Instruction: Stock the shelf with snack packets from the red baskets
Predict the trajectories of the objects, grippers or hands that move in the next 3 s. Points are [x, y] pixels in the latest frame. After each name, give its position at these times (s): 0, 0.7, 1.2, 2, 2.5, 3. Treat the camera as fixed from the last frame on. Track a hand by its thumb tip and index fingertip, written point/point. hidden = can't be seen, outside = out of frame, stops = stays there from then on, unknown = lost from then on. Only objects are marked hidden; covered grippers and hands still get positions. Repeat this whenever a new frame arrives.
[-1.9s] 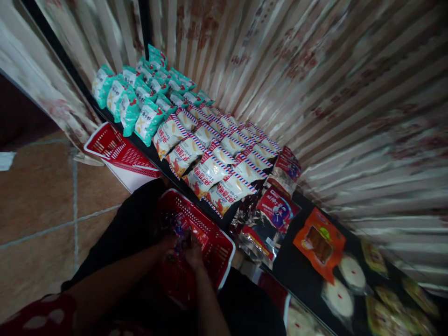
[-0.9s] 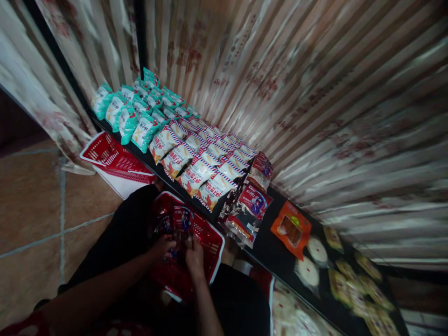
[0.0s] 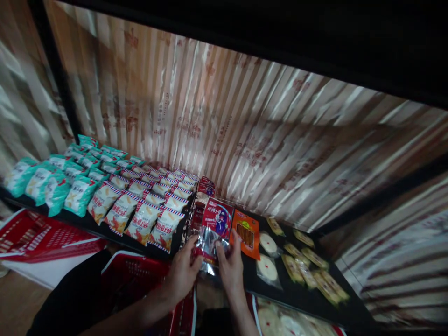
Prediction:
dark red foil snack packet: [214, 233] [206, 201] [204, 199] [206, 198] [205, 195] [205, 194]
left hand: [199, 257]/[199, 238] [202, 216]/[203, 206] [200, 216]/[203, 208] [204, 216]/[207, 208] [201, 216]/[204, 204] [202, 219]/[207, 204]
right hand: [220, 242]/[231, 230] [215, 206]/[215, 202] [212, 208]/[211, 204] [214, 209]/[214, 205] [206, 198]/[204, 193] [209, 197]/[207, 194]

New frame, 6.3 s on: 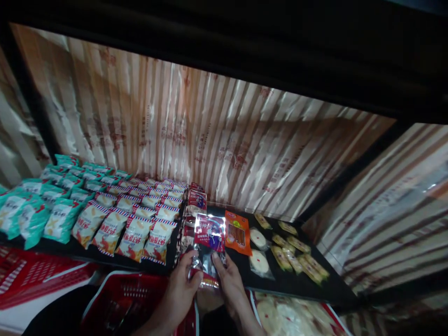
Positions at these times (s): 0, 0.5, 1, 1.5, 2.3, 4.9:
dark red foil snack packet: [208, 246] [205, 203] [199, 193] stops
left hand: [200, 271]/[198, 253] [201, 219]/[203, 209] [199, 205]/[201, 198] [199, 202]/[200, 197] [203, 205]/[205, 200] [133, 319]/[141, 306]
right hand: [215, 252]/[212, 249] [212, 206]/[211, 201] [206, 195]/[205, 192] [204, 194]/[201, 194] [208, 197]/[203, 195] unknown

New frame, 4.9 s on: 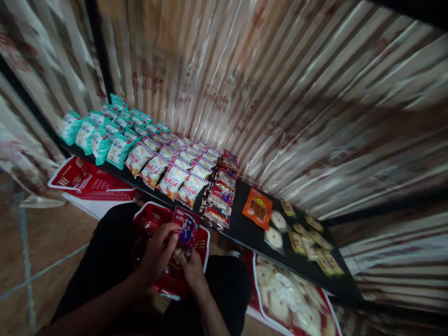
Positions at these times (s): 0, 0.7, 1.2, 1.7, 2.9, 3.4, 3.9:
dark red foil snack packet: [182, 234] [235, 217] [241, 172] [235, 163] stops
left hand: [175, 234]/[180, 229] [222, 224]/[225, 214] [237, 183]/[239, 176] [232, 174]/[233, 169] [243, 176]/[246, 170] [237, 168]/[235, 165] [238, 170]/[236, 165]

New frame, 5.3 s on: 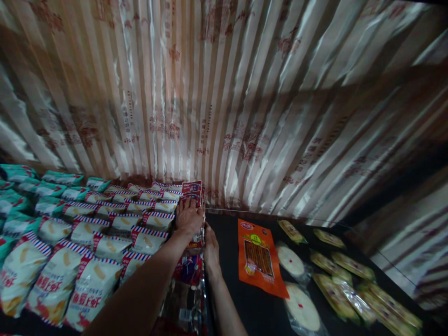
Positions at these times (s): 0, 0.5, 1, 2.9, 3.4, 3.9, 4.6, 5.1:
dark red foil snack packet: [186, 294] [183, 294] [183, 294] [173, 295] stops
right hand: [209, 226]/[203, 220] [211, 216]/[207, 208] [207, 212]/[203, 205] outside outside outside unknown

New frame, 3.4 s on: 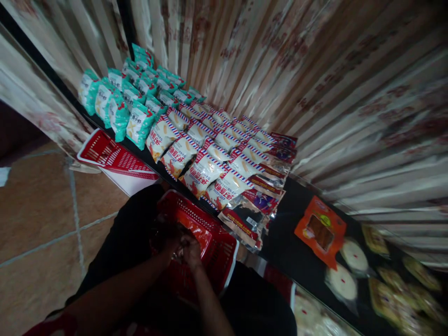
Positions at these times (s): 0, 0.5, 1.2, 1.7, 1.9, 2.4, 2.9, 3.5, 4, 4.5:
dark red foil snack packet: [176, 243] [178, 242] [177, 248] [229, 268] [258, 263] [285, 196] [275, 177] [272, 173] [272, 173] [276, 168]
right hand: [181, 238]/[178, 244] [193, 259]/[187, 258] [185, 331]/[183, 304] [277, 308]/[258, 274] [314, 279]/[298, 259] [321, 194]/[321, 183] [303, 172]/[307, 161] [282, 166]/[282, 160] [273, 166]/[275, 160] [282, 208]/[274, 192]

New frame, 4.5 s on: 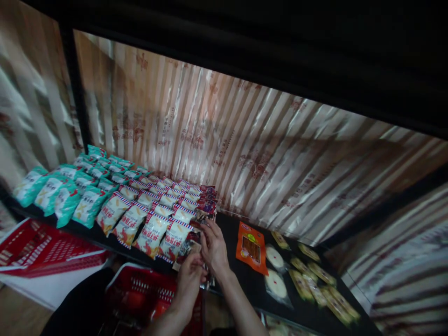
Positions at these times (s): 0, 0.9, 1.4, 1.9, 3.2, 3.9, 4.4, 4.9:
dark red foil snack packet: hidden hidden [137, 333] outside outside [208, 254] [207, 228] [203, 229]

